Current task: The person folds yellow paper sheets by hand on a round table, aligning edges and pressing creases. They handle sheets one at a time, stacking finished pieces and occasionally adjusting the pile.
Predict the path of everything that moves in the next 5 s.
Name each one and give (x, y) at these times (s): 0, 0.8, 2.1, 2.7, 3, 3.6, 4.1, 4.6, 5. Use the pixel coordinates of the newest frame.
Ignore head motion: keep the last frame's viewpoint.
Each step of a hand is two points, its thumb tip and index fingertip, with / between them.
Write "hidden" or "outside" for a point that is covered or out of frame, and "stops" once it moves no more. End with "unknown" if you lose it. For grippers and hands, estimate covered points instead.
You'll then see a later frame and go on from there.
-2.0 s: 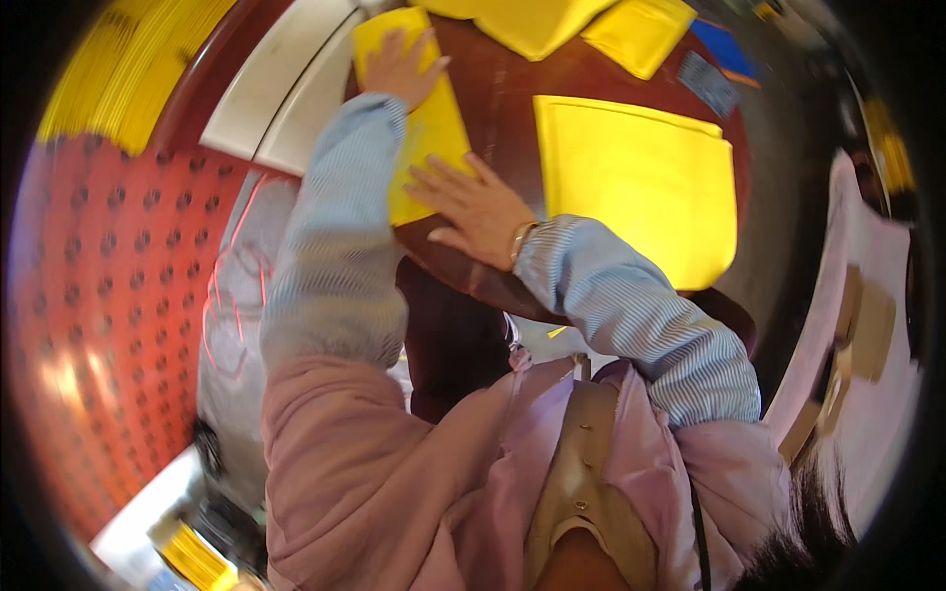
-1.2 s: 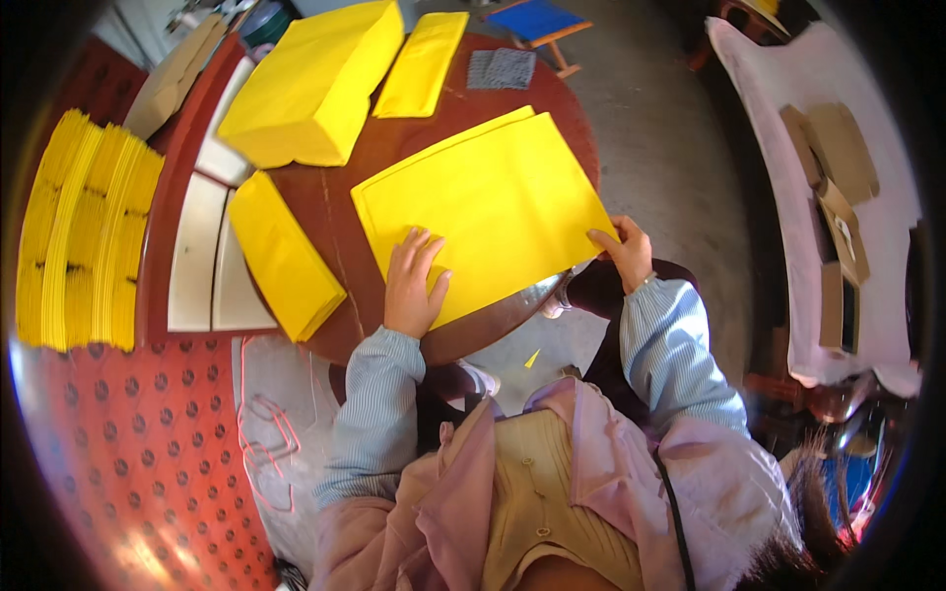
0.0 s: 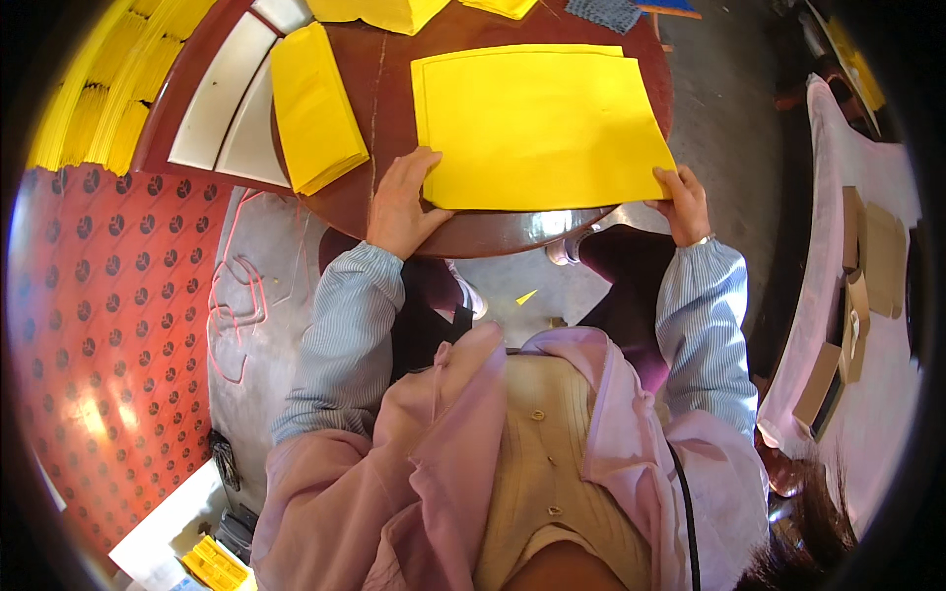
left hand: (448, 204)/(442, 157) (439, 190)/(440, 178) (420, 178)/(413, 180) (401, 166)/(395, 172) (400, 166)/(392, 172) (402, 156)/(391, 162) (416, 153)/(410, 154) (423, 153)/(410, 145) (442, 180)/(440, 157)
right hand: (660, 163)/(655, 163) (645, 183)/(663, 158) (641, 176)/(644, 170) (627, 157)/(635, 155) (632, 162)/(636, 168) (628, 167)/(630, 172) (638, 170)/(640, 174) (644, 173)/(647, 177) (642, 182)/(648, 183)

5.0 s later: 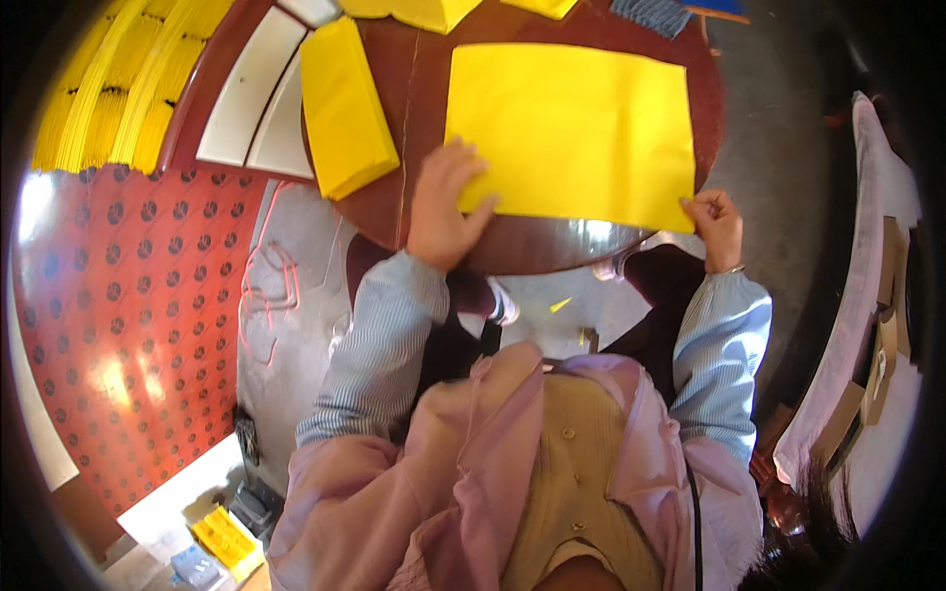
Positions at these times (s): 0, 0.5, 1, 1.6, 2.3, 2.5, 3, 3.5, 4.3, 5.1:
stack of flat yellow paper sheets: (572, 133) (555, 140) (552, 140) (552, 132) (557, 138) (562, 137) (557, 136) (569, 135) (568, 121) (567, 120)
left hand: (475, 191)/(474, 167) (501, 168)/(481, 135) (502, 179)/(483, 156) (477, 155)/(462, 133) (460, 127)/(457, 106) (497, 159)/(507, 147) (546, 213)/(556, 202) (559, 206)/(570, 198) (569, 214)/(589, 210) (586, 210)/(586, 201)
right hand: (685, 202)/(691, 203) (657, 217)/(664, 220) (646, 18)/(652, 3) (657, 159)/(664, 134) (663, 247)/(676, 246) (633, 260)/(638, 252) (642, 35)/(657, 17) (645, 235)/(648, 222) (620, 239)/(622, 229) (622, 238)/(623, 226)

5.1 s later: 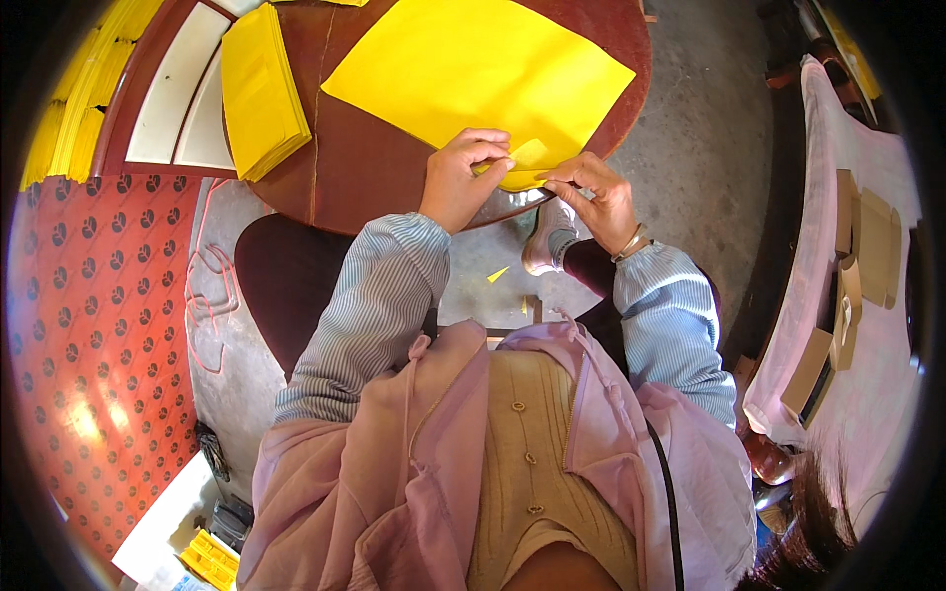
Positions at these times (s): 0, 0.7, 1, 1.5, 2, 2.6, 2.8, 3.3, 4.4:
stack of flat yellow paper sheets: (482, 74) (482, 76) (483, 77) (481, 77) (481, 78) (466, 85) (468, 88) (472, 84) (476, 81)
left hand: (508, 163)/(508, 155) (516, 180)/(510, 162) (511, 166)/(504, 158) (509, 166)/(504, 156) (516, 179)/(508, 164) (505, 211)/(516, 191) (503, 214)/(515, 194) (501, 177)/(494, 167) (496, 185)/(498, 171)
right hand: (549, 189)/(549, 176) (543, 183)/(554, 174) (549, 185)/(553, 175) (546, 184)/(550, 174) (550, 169)/(551, 162) outside outside (555, 196)/(558, 180) (532, 193)/(534, 182)

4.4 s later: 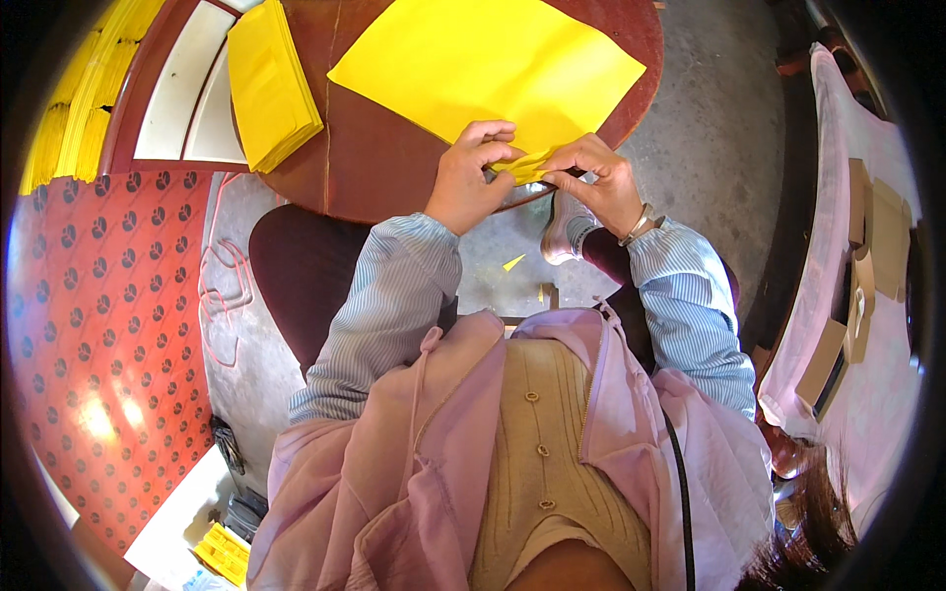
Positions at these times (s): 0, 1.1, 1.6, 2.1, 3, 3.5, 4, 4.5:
left hand: (513, 171)/(515, 157) (529, 152)/(527, 140) (533, 144)/(526, 134) (527, 156)/(531, 141) (528, 154)/(532, 141) (528, 143)/(526, 134) (532, 144)/(527, 133) (532, 153)/(531, 140)
right hand: (549, 179)/(551, 167) (564, 168)/(567, 156) stops

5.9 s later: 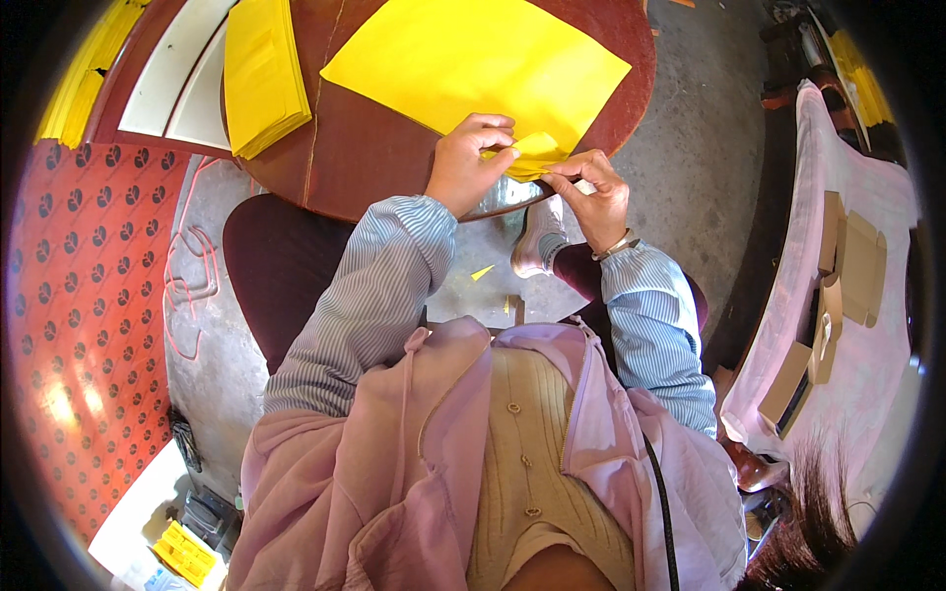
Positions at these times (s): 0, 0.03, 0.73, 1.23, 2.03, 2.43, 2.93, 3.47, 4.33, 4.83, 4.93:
left hand: (511, 154)/(510, 145) (511, 155)/(510, 146) (508, 171)/(519, 151) (518, 155)/(511, 145) (511, 160)/(514, 146) (522, 171)/(516, 159) (523, 188)/(526, 179) (521, 174)/(513, 164) (506, 155)/(502, 147) stops
right hand: (547, 179)/(551, 168) (547, 179)/(551, 168) (543, 177)/(550, 167) (543, 180)/(554, 162) (547, 179)/(553, 171) (566, 141)/(568, 141) outside (608, 90)/(613, 93) (554, 211)/(550, 200) (561, 205)/(546, 186) (561, 203)/(544, 183)

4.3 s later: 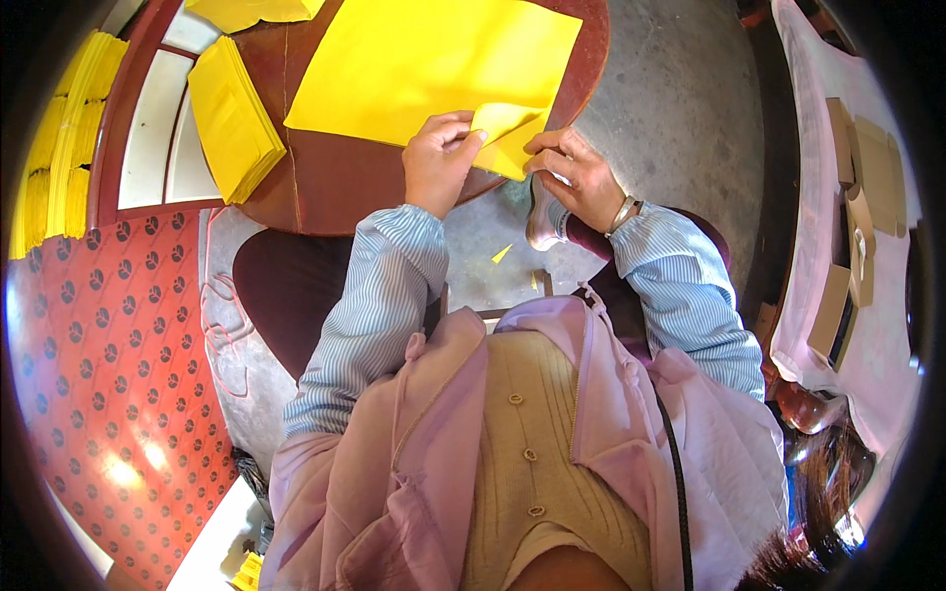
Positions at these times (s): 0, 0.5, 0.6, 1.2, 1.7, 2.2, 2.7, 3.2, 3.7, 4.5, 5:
left hand: (480, 134)/(476, 127) (477, 136)/(471, 129) (477, 136)/(472, 128) (485, 147)/(475, 129) (477, 138)/(474, 129) (475, 136)/(469, 129) (473, 131)/(469, 124) (479, 135)/(476, 124) (486, 155)/(490, 127) (481, 140)/(482, 122) (483, 132)/(477, 124)
right hand: (542, 178)/(534, 168) (547, 169)/(524, 155) (546, 168)/(522, 152) (530, 158)/(510, 132) (526, 171)/(509, 157) (541, 170)/(522, 154) (533, 175)/(519, 153) (529, 158)/(528, 145) (525, 151)/(526, 136) (524, 146)/(525, 134) (526, 142)/(527, 130)

